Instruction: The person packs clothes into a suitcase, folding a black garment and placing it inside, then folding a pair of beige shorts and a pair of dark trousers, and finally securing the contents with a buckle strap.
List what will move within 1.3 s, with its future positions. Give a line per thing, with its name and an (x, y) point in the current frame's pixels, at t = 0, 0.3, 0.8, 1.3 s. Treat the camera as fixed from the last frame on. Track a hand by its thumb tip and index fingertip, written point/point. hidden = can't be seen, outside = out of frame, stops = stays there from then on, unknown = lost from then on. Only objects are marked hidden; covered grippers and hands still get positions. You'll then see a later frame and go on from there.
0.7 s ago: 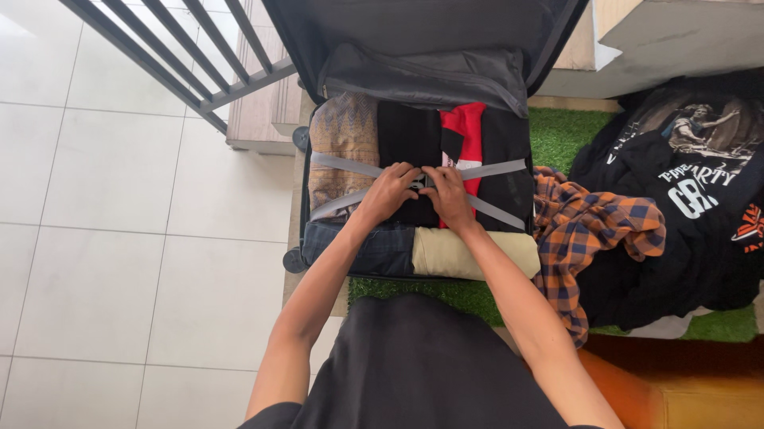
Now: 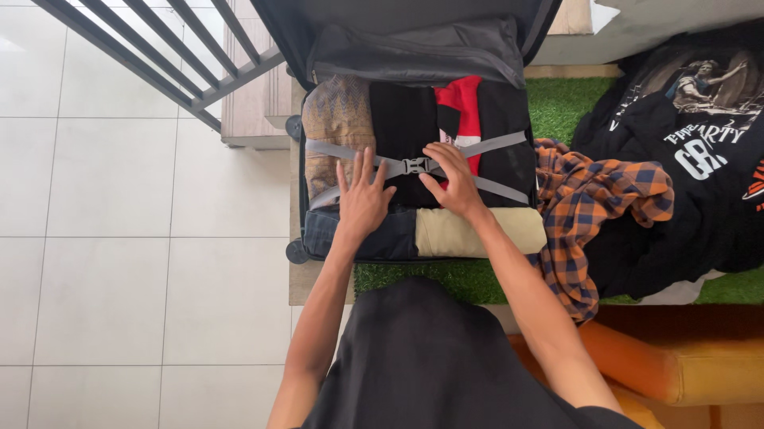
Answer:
left hand: (394, 189)/(383, 155) (398, 228)/(367, 188) (392, 214)/(369, 184) (448, 213)/(438, 181)
right hand: (424, 177)/(427, 152) (473, 194)/(484, 178) (483, 202)/(500, 181) (498, 203)/(507, 183)

